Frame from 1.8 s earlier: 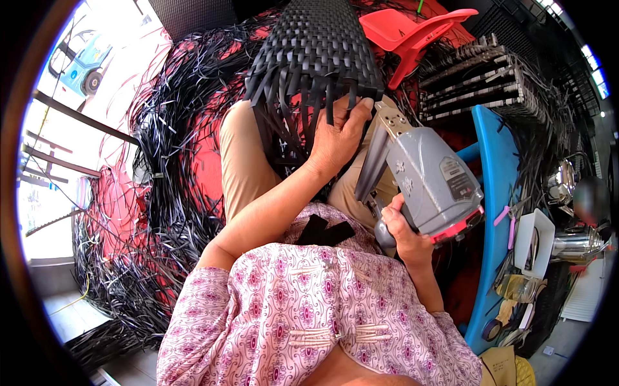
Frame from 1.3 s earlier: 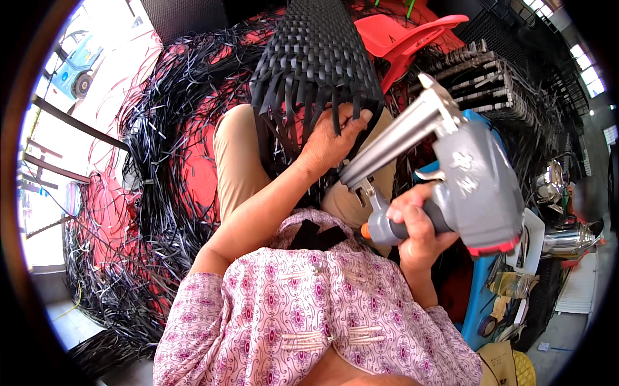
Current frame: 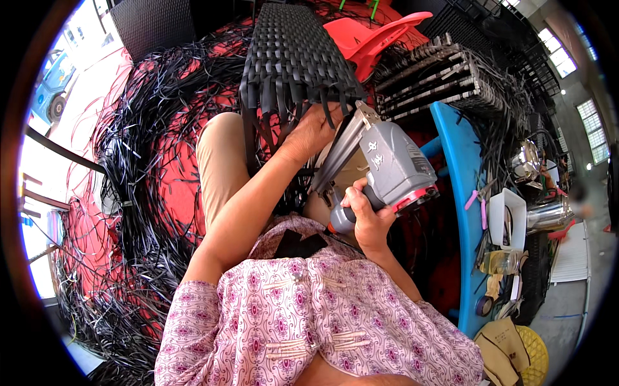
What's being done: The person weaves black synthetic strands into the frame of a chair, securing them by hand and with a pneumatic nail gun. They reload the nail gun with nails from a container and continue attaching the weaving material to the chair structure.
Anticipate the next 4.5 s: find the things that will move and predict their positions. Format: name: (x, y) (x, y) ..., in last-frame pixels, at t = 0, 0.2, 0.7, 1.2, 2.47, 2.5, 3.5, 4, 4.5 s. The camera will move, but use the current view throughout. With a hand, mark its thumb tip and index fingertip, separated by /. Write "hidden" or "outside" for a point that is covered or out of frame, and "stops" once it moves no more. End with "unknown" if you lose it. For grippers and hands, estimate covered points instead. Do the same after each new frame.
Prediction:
left hand: (354, 108)/(344, 115) (351, 109)/(341, 116) (351, 108)/(344, 115) (348, 112)/(342, 117) (346, 113)/(342, 114) stops
right hand: (353, 190)/(356, 189) (351, 187)/(355, 187) (346, 183)/(357, 177) (351, 196)/(358, 191) (343, 190)/(354, 182) (344, 190)/(354, 182) (340, 197)/(354, 178) (340, 193)/(350, 186) (351, 190)/(363, 183)

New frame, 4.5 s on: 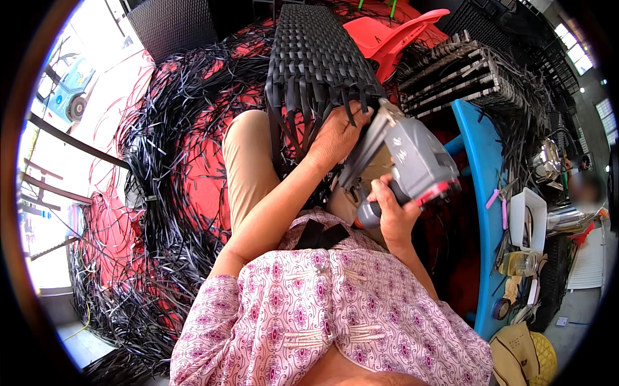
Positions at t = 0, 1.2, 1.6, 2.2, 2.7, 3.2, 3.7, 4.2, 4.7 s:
gray pneumatic nail gun: (404, 161) (444, 182) (443, 181) (421, 179) (388, 165) (387, 157) stops
black woven chair frame: (317, 60) (335, 57) (335, 57) (329, 61) (323, 62) (320, 59) stops
left hand: (366, 113)/(364, 114) (339, 77)/(367, 102) (344, 77)/(365, 100) (356, 110)/(364, 116) (351, 107)/(350, 111) (343, 110)/(348, 111) stops
right hand: (373, 184)/(385, 177) (419, 195)/(419, 196) (417, 196)/(417, 196) (388, 204)/(393, 200) (360, 193)/(370, 190) (359, 186)/(369, 176) (357, 185)/(360, 184) (356, 187)/(365, 177) (355, 186)/(369, 174)

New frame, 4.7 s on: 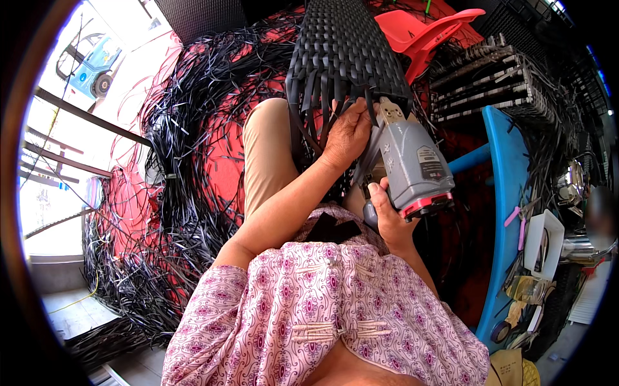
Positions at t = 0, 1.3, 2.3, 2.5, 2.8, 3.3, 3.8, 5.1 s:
gray pneumatic nail gun: (404, 162) (476, 199) (507, 206) (513, 209) (534, 205) (521, 160) (487, 154) (447, 138)
left hand: (371, 110)/(376, 106) (361, 89)/(380, 106) (450, 159)/(448, 174) (475, 205)/(463, 219) (506, 183)/(492, 222) (505, 129)/(501, 165) (477, 123)/(474, 146) (452, 170)/(444, 166)
right hand: (372, 189)/(388, 179) (454, 202)/(454, 207) (486, 236)/(489, 224) (504, 261)/(509, 237) (519, 257)/(532, 215) (508, 169)/(518, 156) (484, 137)/(488, 128) (441, 144)/(448, 137)

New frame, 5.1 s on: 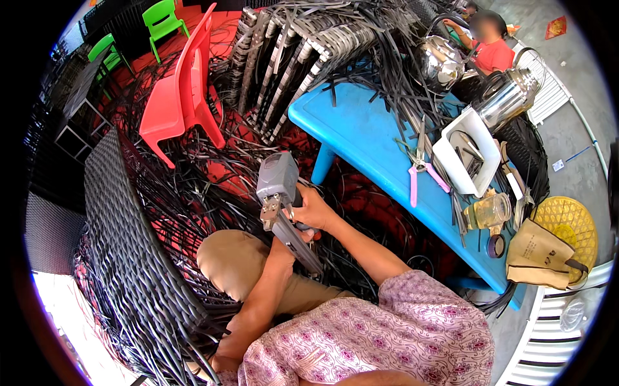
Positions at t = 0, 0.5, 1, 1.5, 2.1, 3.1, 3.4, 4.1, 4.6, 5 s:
gray pneumatic nail gun: (281, 200) (282, 203) (291, 195) (293, 195) (280, 200) (294, 201) (288, 216) (284, 236) stops
white plastic container: (467, 152) (467, 152) (467, 152) (467, 152) (467, 152) (467, 152) (467, 152) (467, 152) (467, 149) (483, 115)
left hand: (315, 228)/(305, 227) (315, 235)/(309, 230) (317, 233)/(314, 234) (315, 229)/(317, 229) (309, 229)/(311, 226) (267, 210)/(296, 212) (261, 207)/(291, 204) (247, 209)/(271, 209) (250, 208)/(271, 209) (252, 207)/(273, 208)
right hand: (282, 214)/(283, 189) (284, 213)/(289, 196) (290, 208)/(287, 182) (293, 205)/(287, 180) (283, 204)/(276, 176) (288, 202)/(288, 193) (283, 213)/(280, 214) (372, 177)/(381, 161) (450, 165)/(454, 160) (462, 141)/(468, 134)

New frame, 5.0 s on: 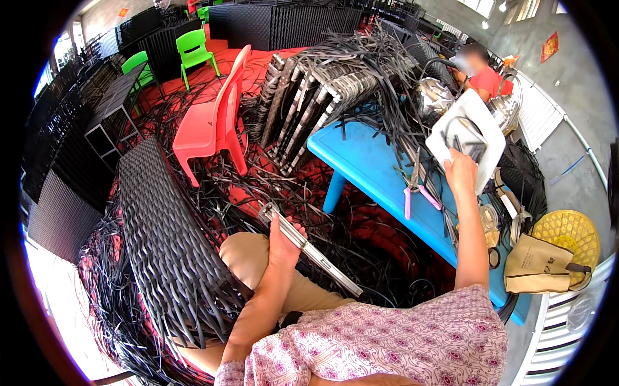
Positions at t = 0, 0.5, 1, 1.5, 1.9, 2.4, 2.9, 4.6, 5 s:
white plastic container: (466, 140) (381, 154) (379, 146) stops
strip of nails: hidden hidden hidden hidden hidden (386, 131) (368, 138) (287, 217) (294, 223)
right hand: (446, 162)/(452, 156) (372, 188)/(378, 182) (384, 160)/(381, 153) (379, 153)/(381, 151) (377, 152)/(380, 150) (390, 125)/(384, 125) (371, 136)/(363, 130) (297, 227)/(297, 218) (306, 221)/(305, 216)

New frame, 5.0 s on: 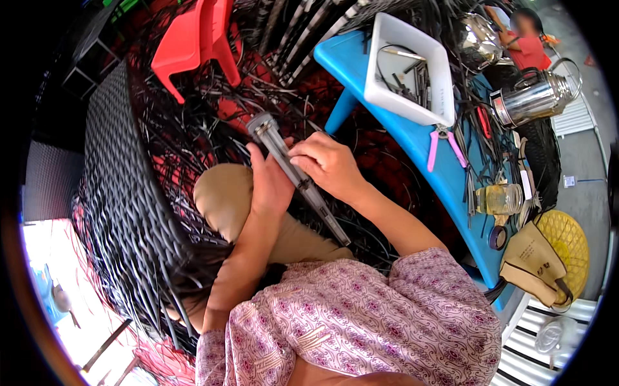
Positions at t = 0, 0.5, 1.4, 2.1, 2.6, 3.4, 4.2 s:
right hand: (302, 157)/(301, 150) (430, 65)/(428, 61) (404, 70)/(407, 75) (431, 82)/(434, 84) (437, 64)/(430, 55) (430, 73)/(430, 78) (421, 86)/(416, 83)

